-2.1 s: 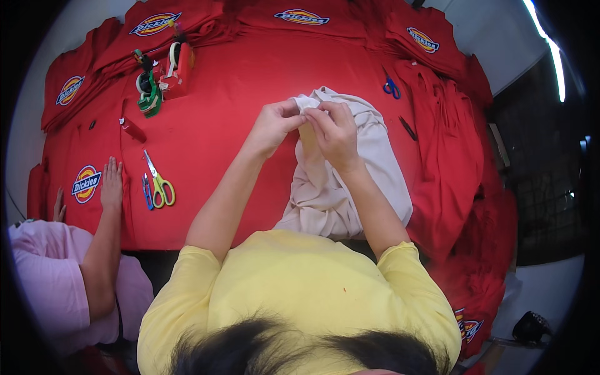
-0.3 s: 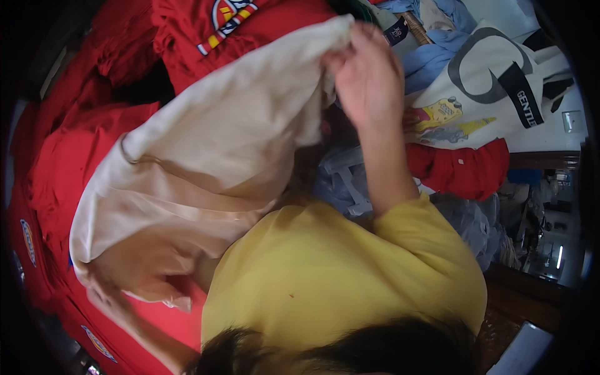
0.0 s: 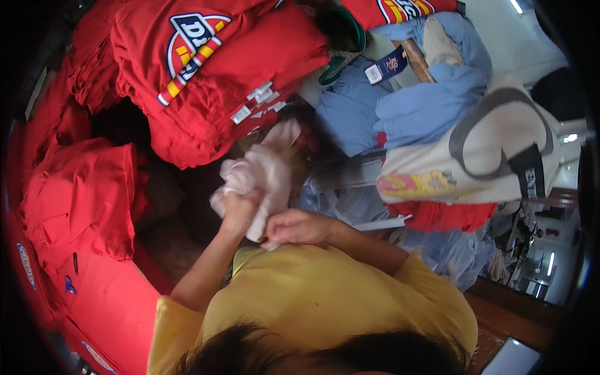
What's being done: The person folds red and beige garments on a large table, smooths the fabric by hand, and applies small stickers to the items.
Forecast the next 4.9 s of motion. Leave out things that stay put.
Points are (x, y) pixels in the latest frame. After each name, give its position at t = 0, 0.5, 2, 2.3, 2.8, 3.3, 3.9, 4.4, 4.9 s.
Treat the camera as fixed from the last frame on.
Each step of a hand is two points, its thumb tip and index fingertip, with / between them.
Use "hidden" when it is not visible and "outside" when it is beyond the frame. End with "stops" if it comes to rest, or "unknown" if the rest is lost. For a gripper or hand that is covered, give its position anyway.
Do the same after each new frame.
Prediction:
beige garment: (261, 176) (367, 124) hidden hidden hidden hidden hidden hidden hidden
small white sticker: (269, 245) hidden (119, 321) (130, 322) (139, 317) (132, 311) (134, 311) (142, 333) (145, 331)
left hand: (258, 190)/(256, 175) (394, 89)/(390, 80) unknown
right hand: (277, 235)/(273, 238) (342, 228)/(340, 228) (115, 318)/(116, 318) (126, 320)/(127, 319) (131, 311)/(132, 309) (130, 309)/(131, 308) (130, 308)/(131, 306) (139, 329)/(139, 328) (141, 329)/(142, 328)

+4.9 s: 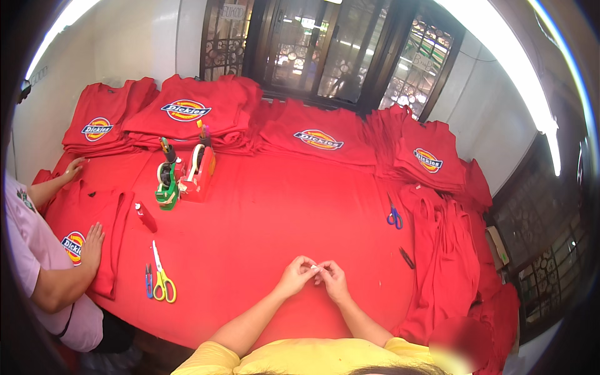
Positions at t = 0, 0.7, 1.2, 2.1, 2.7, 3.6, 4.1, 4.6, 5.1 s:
red Dickies tank top: (445, 262) (445, 262) (445, 262) (445, 262) (445, 262) (445, 262) (471, 298) (358, 328) (338, 337)
left hand: (316, 268)/(313, 265) (315, 269)/(314, 268) (314, 267)/(314, 267) (173, 183)/(170, 184) (209, 211)/(195, 195) (275, 252)/(270, 239) (363, 293)/(356, 279) (285, 326)/(282, 317) (277, 296)/(265, 287)
right hand: (320, 268)/(318, 267) (321, 267)/(319, 268) (321, 268)/(320, 268) (323, 264)/(319, 265) (318, 264)/(315, 263) (444, 289)/(462, 287) (441, 252)/(443, 246) (372, 309)/(365, 299) (342, 272)/(336, 264)

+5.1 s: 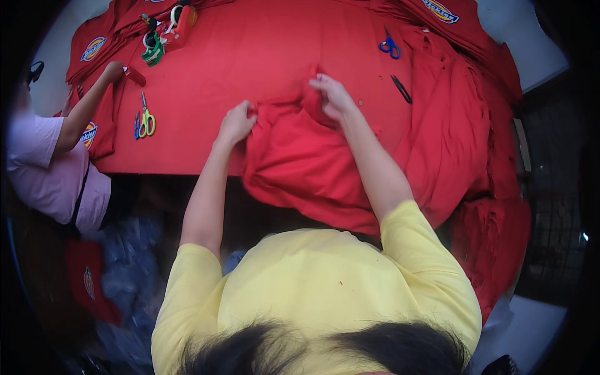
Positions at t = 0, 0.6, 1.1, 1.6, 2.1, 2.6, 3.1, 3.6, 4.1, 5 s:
red Dickies tank top: (305, 159) (204, 207) (220, 269) (233, 236) (217, 252) (209, 230) (254, 117) (262, 108) (265, 103) (257, 87)
left hand: (251, 113)/(241, 107) (142, 131)/(146, 126) (275, 159)/(285, 146) (157, 179)/(171, 166) (153, 210)/(174, 198) (126, 192)/(142, 187) (204, 62)/(211, 62) (215, 52)/(232, 57) (212, 50)/(223, 55) (259, 110)/(274, 101)
right hand: (316, 84)/(313, 78) (446, 125)/(426, 110) (289, 164)/(288, 126) (353, 216)/(358, 205) (363, 226)/(373, 184) (413, 220)/(413, 201) (378, 53)/(357, 53) (331, 62)/(321, 66) (352, 50)/(339, 52) (302, 99)/(293, 87)

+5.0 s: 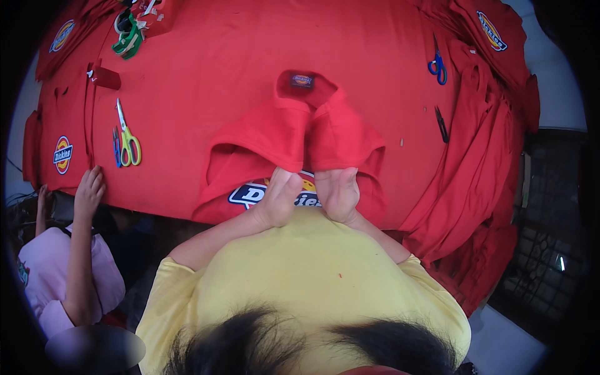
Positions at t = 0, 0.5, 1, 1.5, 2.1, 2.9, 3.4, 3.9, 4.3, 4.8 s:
red Dickies tank top: (295, 150) (290, 152) (291, 147) (296, 156) (295, 155) (308, 149) (295, 152) (287, 153) (287, 159) (290, 170)
left hand: (293, 175)/(303, 143) (289, 172)/(315, 138) (301, 169)/(317, 141) (303, 105)/(302, 102) (278, 114)/(295, 104) (277, 93)/(281, 119) (295, 141)/(289, 173) (294, 168)/(318, 155) (285, 156)/(308, 142) (193, 131)/(197, 131)
right hand: (352, 166)/(333, 129) (355, 168)/(330, 130) (333, 168)/(309, 136) (321, 147)/(320, 133) (329, 152)/(324, 136) (383, 105)/(368, 89) (360, 130)/(353, 105) (360, 159)/(332, 118) (360, 150)/(332, 119) (416, 136)/(408, 129)

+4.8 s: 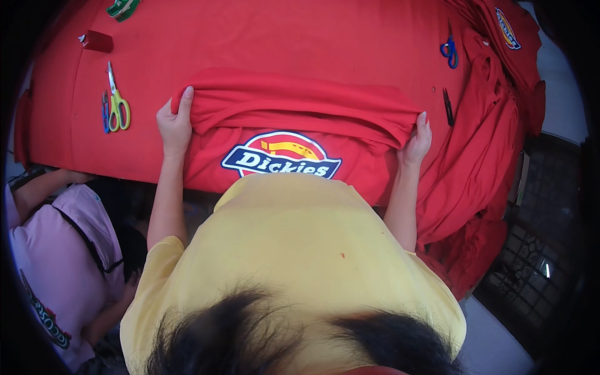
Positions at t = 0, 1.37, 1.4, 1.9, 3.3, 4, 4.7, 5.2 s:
red Dickies tank top: (291, 136) (303, 69) (303, 69) (337, 96) (343, 109) (339, 88) (306, 68) (312, 68)
left hand: (187, 90)/(192, 91) (206, 73)/(199, 71) (209, 71)/(203, 68) (305, 104)/(314, 91) (283, 108)/(271, 102) (234, 66)/(234, 65) outside outside
right hand: (424, 114)/(416, 106) outside outside (373, 82)/(362, 69) (484, 313)/(489, 321) (440, 336)/(436, 337) outside (401, 37)/(399, 29)

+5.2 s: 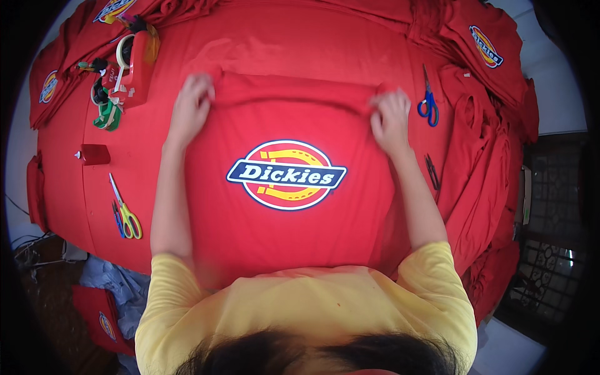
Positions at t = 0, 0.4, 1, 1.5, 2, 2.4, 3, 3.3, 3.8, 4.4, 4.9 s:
red Dickies tank top: (288, 173) (291, 179) (304, 179) (277, 210) (269, 201) (270, 199) (272, 207) (263, 204) (264, 206) (263, 207) (271, 210)
black thread snips: (432, 172) (432, 172) (432, 172) (432, 172) (432, 172) (432, 172) (426, 163) (428, 164) (341, 214) (345, 212) (332, 218)
left hand: (206, 95)/(210, 89) (203, 80)/(201, 68) (378, 70)/(379, 65) (273, 166)/(272, 155) (296, 213)/(289, 202) (299, 208)/(289, 199) (302, 207)/(297, 200) (308, 207)/(306, 194) (321, 210)/(321, 197) (307, 205)/(313, 192) (313, 208)/(318, 195)
right hand: (373, 111)/(369, 103) (390, 97)/(391, 89) (387, 202)/(394, 194) (333, 206)/(317, 198) (318, 202)/(310, 193) (308, 210)/(309, 208) (425, 171)/(432, 163) (428, 165)/(433, 157) (327, 203)/(330, 200) (331, 207)/(334, 195) (334, 218)/(337, 204)

